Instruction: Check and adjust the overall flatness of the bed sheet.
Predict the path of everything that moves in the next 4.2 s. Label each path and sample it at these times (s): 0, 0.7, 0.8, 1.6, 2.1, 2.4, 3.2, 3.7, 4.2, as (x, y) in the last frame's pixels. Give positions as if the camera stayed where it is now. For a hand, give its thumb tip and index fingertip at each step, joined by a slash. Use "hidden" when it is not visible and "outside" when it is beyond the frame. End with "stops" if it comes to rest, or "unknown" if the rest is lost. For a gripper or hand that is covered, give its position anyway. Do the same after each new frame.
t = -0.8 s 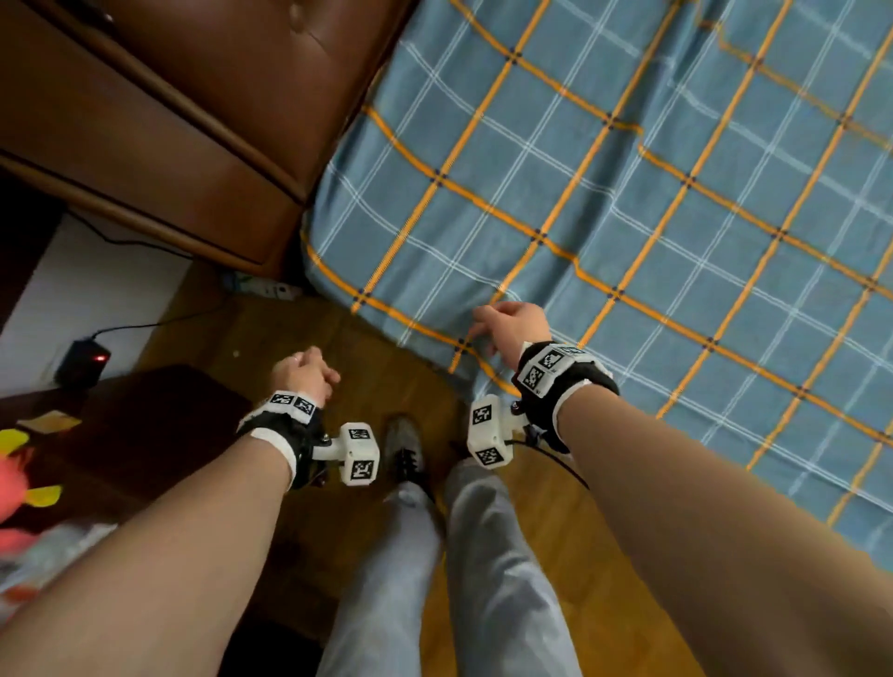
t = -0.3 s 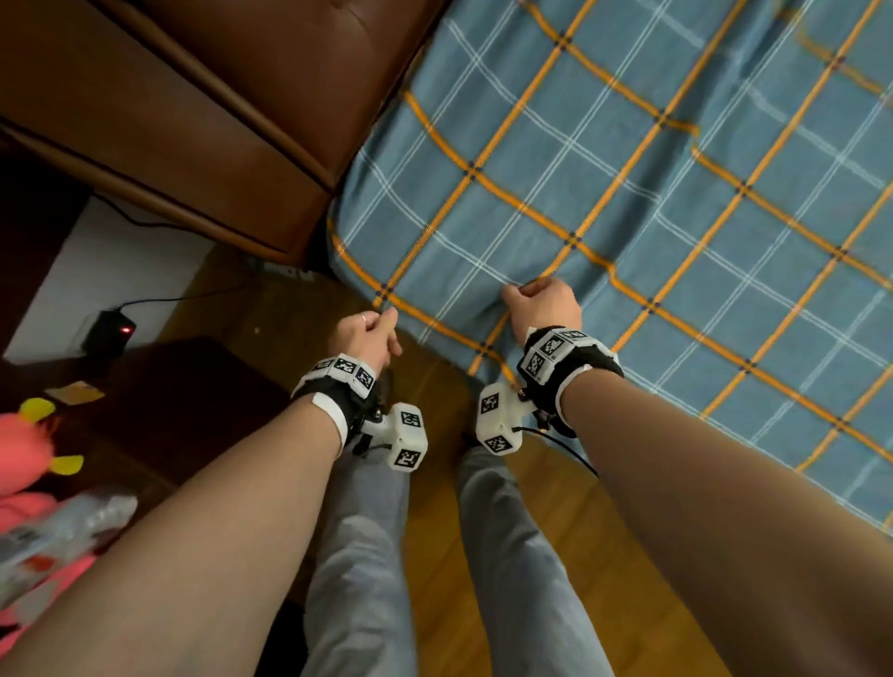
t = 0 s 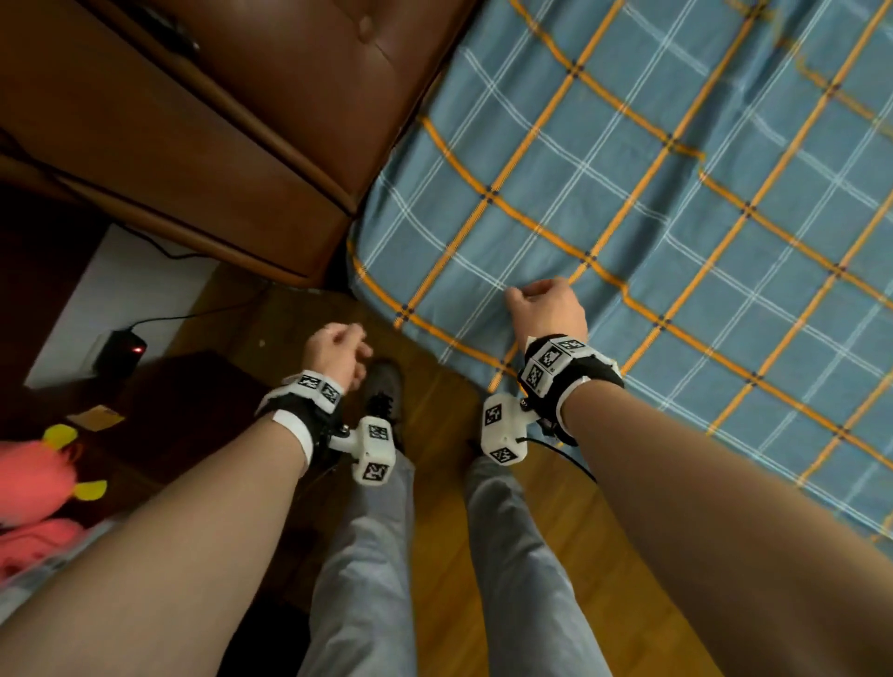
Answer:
blue plaid bed sheet: (677, 244) (651, 225) (651, 221) (629, 207) (612, 197) (606, 190) (581, 183) (584, 182) (583, 192)
left hand: (358, 323)/(364, 340) (395, 314)/(393, 334) (390, 314)/(391, 329) (389, 293)/(377, 318) (369, 298)/(368, 312) (372, 291)/(369, 309) (367, 285)/(365, 306) (343, 285)/(341, 278) (346, 295)/(349, 287)
right hand: (514, 284)/(528, 293) (489, 287)/(487, 310) (486, 282)/(485, 311) (425, 241)/(439, 267) (416, 245)/(421, 260) (394, 219)/(405, 239) (373, 195)/(374, 211) (368, 206)/(361, 191) (390, 221)/(377, 191)

